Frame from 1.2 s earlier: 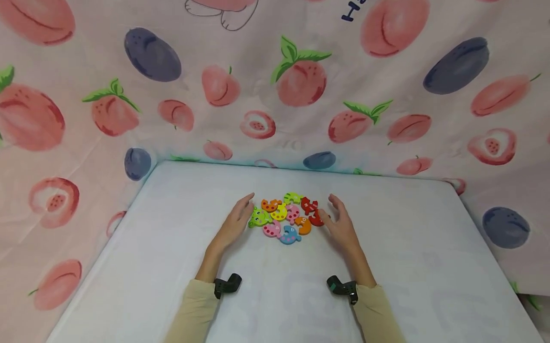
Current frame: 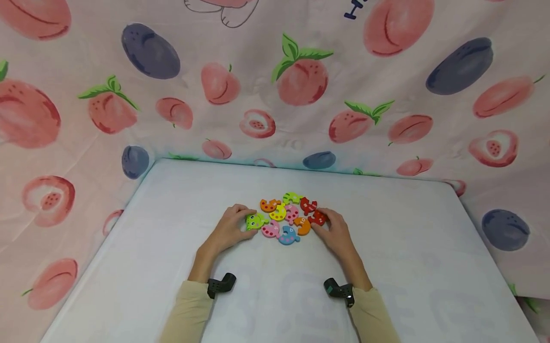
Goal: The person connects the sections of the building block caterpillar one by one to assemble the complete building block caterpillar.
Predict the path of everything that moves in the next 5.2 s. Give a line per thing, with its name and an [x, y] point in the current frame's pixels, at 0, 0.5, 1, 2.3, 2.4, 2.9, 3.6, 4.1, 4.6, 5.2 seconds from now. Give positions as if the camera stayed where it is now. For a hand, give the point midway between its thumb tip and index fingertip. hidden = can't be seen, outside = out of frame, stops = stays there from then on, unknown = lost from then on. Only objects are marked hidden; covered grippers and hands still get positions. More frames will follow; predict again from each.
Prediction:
green caterpillar head block: [255, 221] [251, 226] [298, 256] [288, 225] stops
red number 2 block: [318, 218] [320, 217] [319, 217] [304, 227] [303, 228] [302, 233] stops
blue dotted block: [288, 235] [288, 235] [293, 231] [285, 203] stops
left hand: [259, 222] [257, 230] [300, 257] [292, 224] stops
right hand: [315, 216] [316, 214] [315, 214] [302, 224] [303, 225] [299, 231] stops

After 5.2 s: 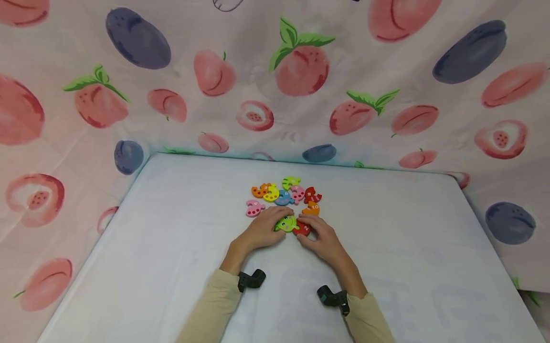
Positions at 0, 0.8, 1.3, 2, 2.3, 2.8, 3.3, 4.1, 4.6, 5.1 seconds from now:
red number 2 block: [302, 229] [302, 229] [302, 230] [302, 230] [302, 230] [302, 228] [302, 228] [300, 230] [293, 236] [292, 236]

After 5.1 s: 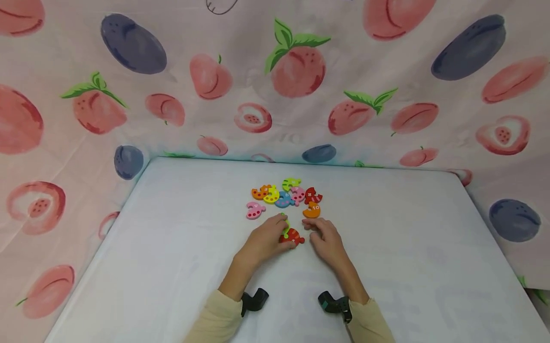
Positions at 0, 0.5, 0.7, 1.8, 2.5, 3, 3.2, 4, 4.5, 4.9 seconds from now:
green caterpillar head block: [286, 228] [276, 240] [270, 237] [257, 221] [257, 218] [257, 218] [263, 217] [272, 218] stops
red number 2 block: [292, 237] [283, 242] [278, 239] [265, 223] [265, 221] [265, 222] [271, 224] [277, 227] stops
orange three-dot block: [259, 193] [259, 193] [259, 193] [267, 194] [281, 202] [285, 222] [288, 231] stops
left hand: [293, 236] [286, 241] [281, 240] [267, 224] [267, 221] [269, 221] [274, 223] [282, 227] stops
right hand: [309, 226] [304, 226] [294, 219] [267, 196] [278, 205] [281, 225] [284, 234] [287, 236] [289, 230] [288, 230]

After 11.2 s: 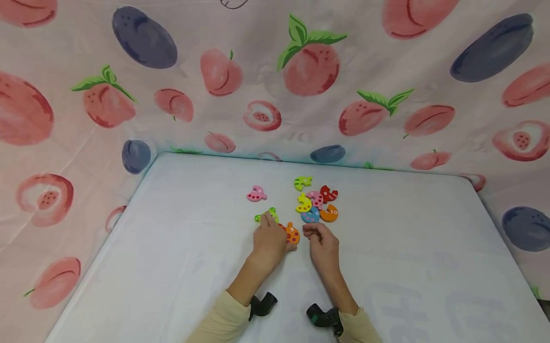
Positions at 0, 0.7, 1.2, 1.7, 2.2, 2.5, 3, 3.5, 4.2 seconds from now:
green caterpillar head block: [268, 216] [267, 216] [262, 216] [258, 214] stops
red number 2 block: [283, 229] hidden hidden [261, 235] stops
orange three-dot block: [292, 234] [290, 235] [282, 238] [273, 240] stops
pink four-dot block: [256, 194] [256, 194] [256, 194] [256, 194] [256, 194] [253, 195] [257, 196] [261, 199] [270, 203]
left hand: [287, 240] [285, 234] [281, 236] [272, 237] stops
right hand: [310, 229] [309, 229] [308, 228] [295, 227] [267, 194] [257, 190] [260, 194] [264, 196] [276, 200]

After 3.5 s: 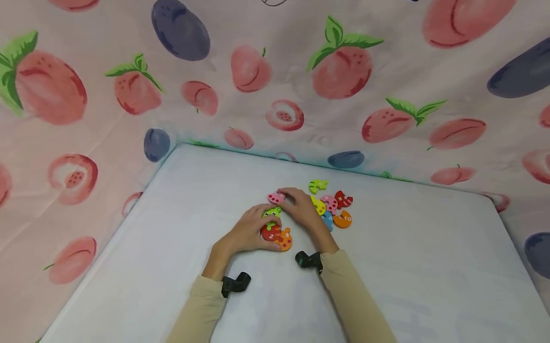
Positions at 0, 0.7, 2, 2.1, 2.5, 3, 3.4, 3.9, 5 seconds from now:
green caterpillar head block: [272, 213] [272, 213] [296, 227] [296, 226] [296, 226] [295, 220] stops
red number 2 block: [271, 232] [271, 232] [293, 248] [293, 248] [293, 246] [292, 241] stops
orange three-dot block: [284, 240] [285, 241] [305, 258] [305, 258] [305, 258] [305, 248] stops
pink four-dot block: [276, 198] [286, 203] [320, 235] [320, 235] [320, 236] [318, 238] [318, 237] [323, 231] [314, 233]
left hand: [282, 237] [283, 236] [304, 253] [304, 253] [304, 252] [302, 247] stops
right hand: [279, 196] [292, 201] [324, 224] [324, 225] [320, 227] [320, 228] [318, 230] [324, 228] [319, 229]

